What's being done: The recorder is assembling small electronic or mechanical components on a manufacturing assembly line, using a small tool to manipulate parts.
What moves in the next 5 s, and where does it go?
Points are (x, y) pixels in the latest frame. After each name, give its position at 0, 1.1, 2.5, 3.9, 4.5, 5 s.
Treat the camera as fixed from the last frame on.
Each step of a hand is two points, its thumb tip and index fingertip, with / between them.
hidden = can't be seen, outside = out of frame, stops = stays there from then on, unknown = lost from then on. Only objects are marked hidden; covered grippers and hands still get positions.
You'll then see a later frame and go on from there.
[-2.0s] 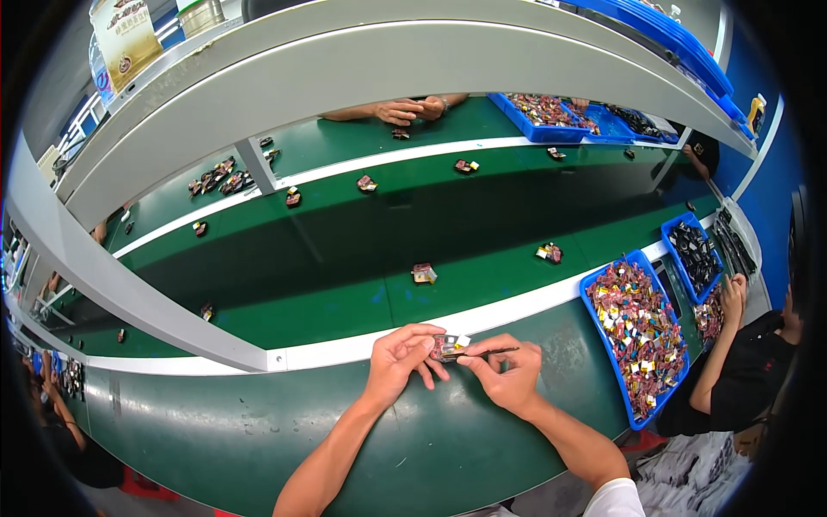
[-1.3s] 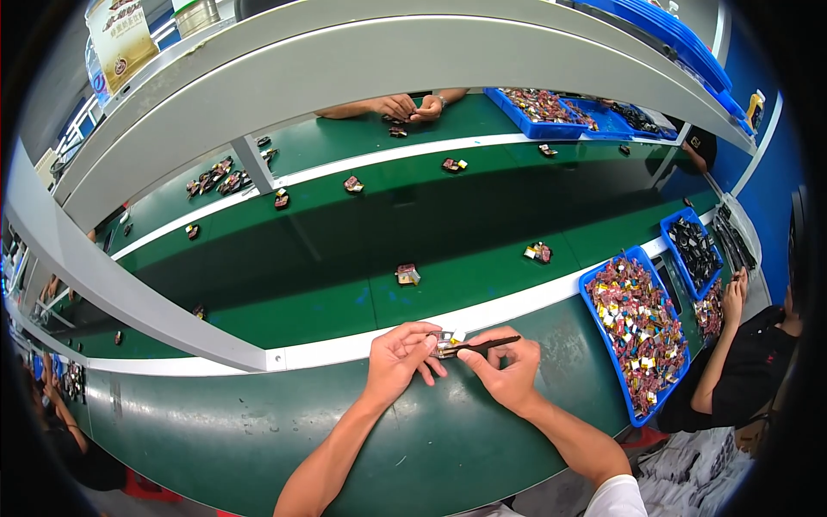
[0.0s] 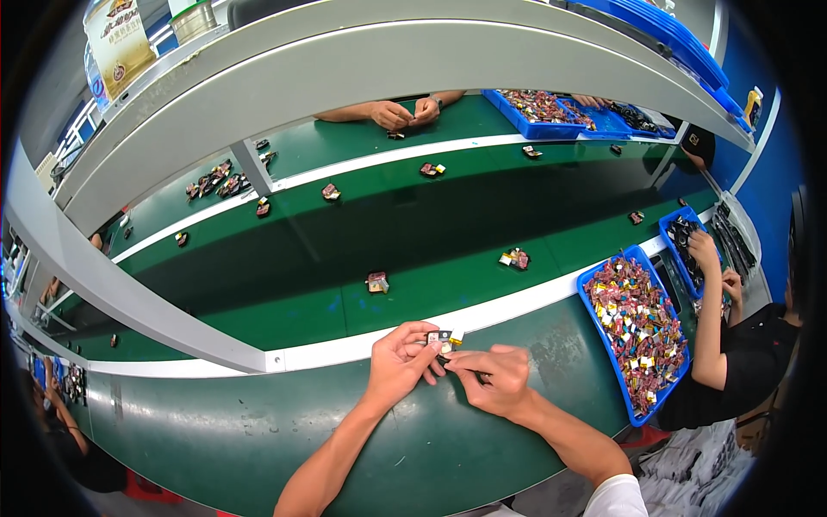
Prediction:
black tweezers: (476, 372) (485, 329) (480, 336) (484, 331) (488, 338) (484, 347)
small black component with pink circuit: (442, 345) (280, 317) stops
small black component with pink circuit: (377, 282) (357, 286) (442, 341) (428, 339) stops
left hand: (438, 345)/(439, 330) (355, 270)/(355, 264) (429, 337)/(429, 331) (430, 341)/(426, 328) (426, 336)/(434, 329) (426, 336)/(435, 330)
right hand: (459, 361)/(456, 364) (470, 332)/(477, 329) (463, 345)/(470, 336) (470, 341)/(474, 332) (466, 347)/(475, 338) (462, 351)/(469, 349)

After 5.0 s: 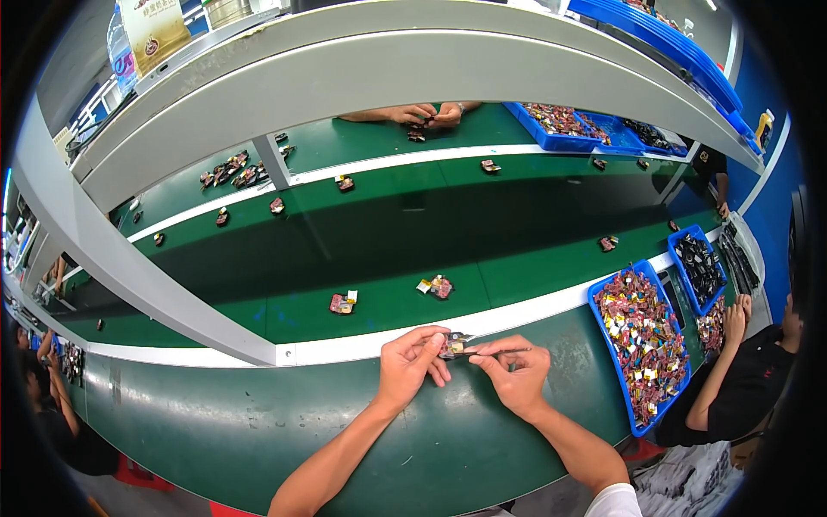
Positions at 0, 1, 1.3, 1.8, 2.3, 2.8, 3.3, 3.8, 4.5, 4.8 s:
black tweezers: (496, 352) (493, 350) (489, 364) (489, 371) (502, 337) (495, 337) (493, 333) (495, 332) (502, 332) (496, 336)
small black component with pink circuit: (454, 345) (454, 345) (456, 346) (458, 350) (447, 296) stops
small black component with pink circuit: (438, 287) (438, 287) (438, 287) (438, 287) (438, 287) (438, 287) (389, 309) (358, 329) (471, 341) (466, 341)
left hand: (439, 338)/(448, 332) (438, 337)/(448, 334) (445, 341)/(451, 334) (449, 346)/(451, 338) (446, 291)/(441, 288) (310, 279)/(309, 278) (369, 304)/(383, 296) (340, 301)/(334, 299) (441, 328)/(443, 328) (442, 332)/(442, 332)
right hand: (474, 355)/(481, 353) (472, 356)/(481, 348) (470, 361)/(476, 360) (470, 365)/(470, 367) (485, 342)/(491, 342) (478, 341)/(485, 336) (477, 340)/(486, 330) (478, 338)/(486, 329) (484, 340)/(493, 329) (479, 343)/(488, 336)

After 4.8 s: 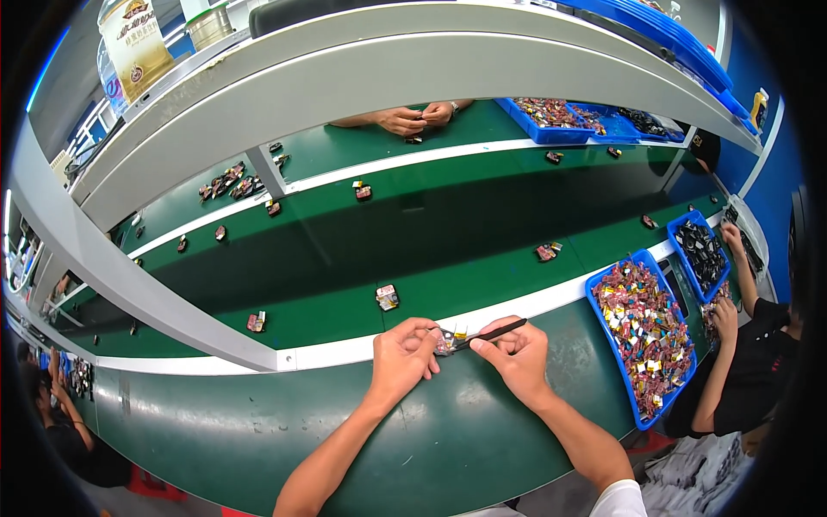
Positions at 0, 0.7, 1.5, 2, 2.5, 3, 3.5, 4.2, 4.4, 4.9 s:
black tweezers: (492, 333) (492, 334) (497, 338) (494, 346) (493, 345) (494, 344) (487, 367) (486, 343) (491, 334) (490, 332)
small black component with pink circuit: (447, 340) (450, 345) (456, 337) (454, 340) (452, 340) (451, 339) (454, 344) (414, 317) (382, 301) (362, 306)
small black component with pink circuit: (548, 251) (548, 251) (548, 251) (548, 251) (548, 251) (548, 251) (548, 251) (548, 251) (548, 251) (478, 274)
left hand: (438, 332)/(440, 331) (445, 337)/(446, 336) (443, 332)/(448, 327) (442, 333)/(452, 327) (442, 334)/(450, 327) (444, 336)/(449, 328) (450, 341)/(451, 330) (407, 310)/(407, 309) (366, 286)/(362, 283) (453, 267)/(439, 273)
right hand: (476, 341)/(485, 333) (474, 343)/(481, 334) (478, 346)/(486, 338) (474, 350)/(480, 347) (473, 349)/(482, 344) (474, 349)/(482, 343) (471, 361)/(471, 361) (474, 348)/(480, 341) (478, 338)/(486, 335) (476, 338)/(484, 331)

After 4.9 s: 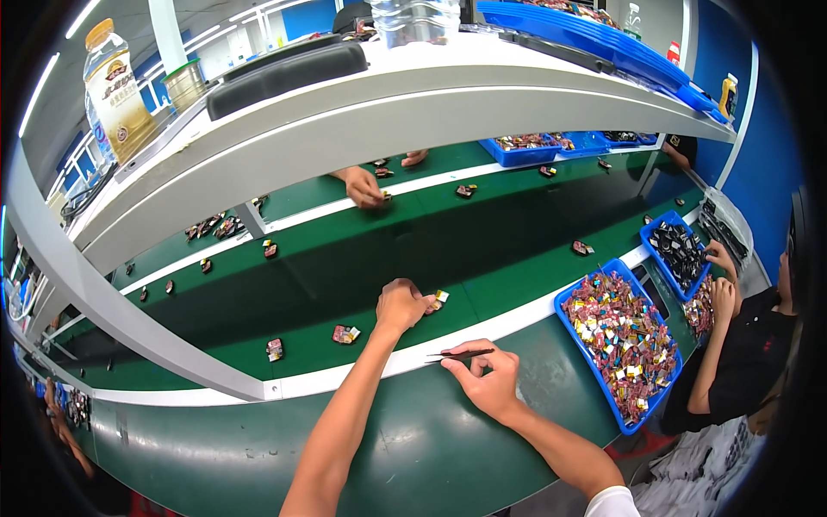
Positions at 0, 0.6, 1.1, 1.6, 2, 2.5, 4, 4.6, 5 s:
black tweezers: (463, 354) (468, 352) (464, 354) (468, 351) (468, 360) (464, 365) (462, 383) (457, 381) (465, 362)
small black component with pink circuit: (432, 302) (413, 355) (417, 359) (421, 359) (420, 357) (418, 358) (418, 359) (422, 359) (359, 314)
left hand: (428, 295)/(416, 301) (415, 347)/(411, 352) (427, 353)/(422, 355) (425, 352)/(430, 351) (425, 350)/(433, 350) (425, 353)/(432, 350) (431, 358)/(430, 354) (428, 358)/(426, 357) (352, 312)/(346, 312)
right hand: (450, 360)/(457, 354) (453, 358)/(460, 349) (450, 362)/(457, 353) (452, 359)/(460, 352) (453, 365)/(460, 360) (449, 369)/(453, 365) (448, 377)/(447, 379) (441, 377)/(442, 374) (448, 362)/(452, 355)

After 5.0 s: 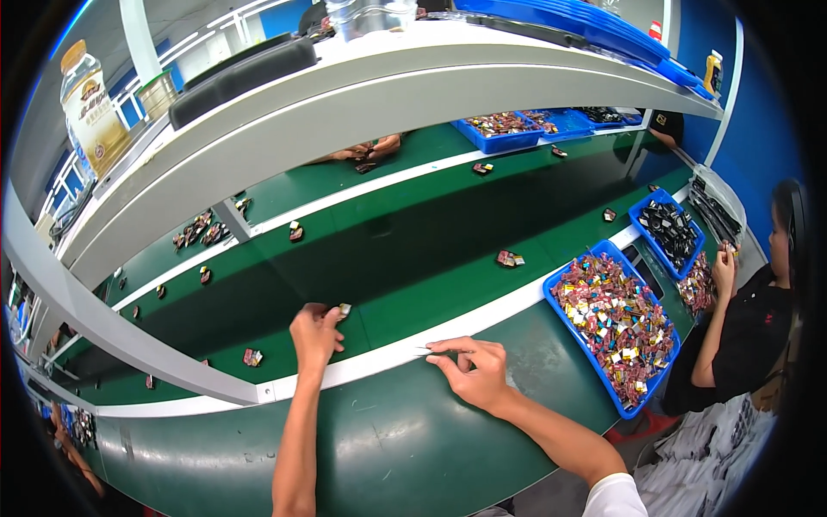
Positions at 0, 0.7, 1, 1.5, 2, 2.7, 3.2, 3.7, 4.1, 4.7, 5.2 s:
black tweezers: (450, 354) (447, 353) (449, 354) (446, 351) (446, 355) (445, 354) (443, 363) (440, 362) (412, 343) (429, 350) (453, 339)
small black component with pink circuit: (337, 313) (235, 335) stops
left hand: (334, 311)/(329, 311) (418, 364)/(416, 355) (425, 367)/(421, 368) (428, 369)/(420, 367) (425, 372)/(420, 368) (420, 371)/(418, 365) (416, 371)/(417, 364) (418, 372)/(417, 366) (398, 356)/(396, 356) (410, 363)/(410, 360) (385, 324)/(387, 319)
right hand: (433, 355)/(436, 348) (438, 356)/(445, 349) (440, 362)/(446, 352) (441, 358)/(441, 354) (440, 358)/(440, 352) (439, 359)/(440, 352) (428, 373)/(426, 348) (421, 383)/(429, 327) (450, 350)/(465, 304) (430, 363)/(431, 350) (441, 344)/(440, 343)

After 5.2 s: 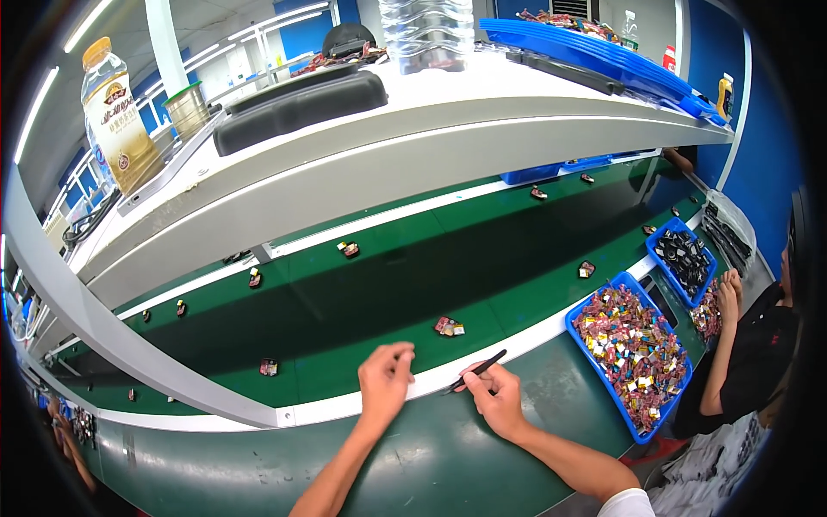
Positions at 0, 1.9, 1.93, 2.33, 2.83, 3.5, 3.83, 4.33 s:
black tweezers: (478, 371) (473, 392) stops
small black component with pink circuit: (448, 327) (402, 394) (404, 394) stops
left hand: (409, 354)/(411, 349) (424, 387)/(424, 383) (425, 387)/(425, 383) stops
right hand: (466, 376)/(465, 374) (456, 399)/(463, 400) (457, 399)/(463, 399) (457, 397)/(462, 391) stops

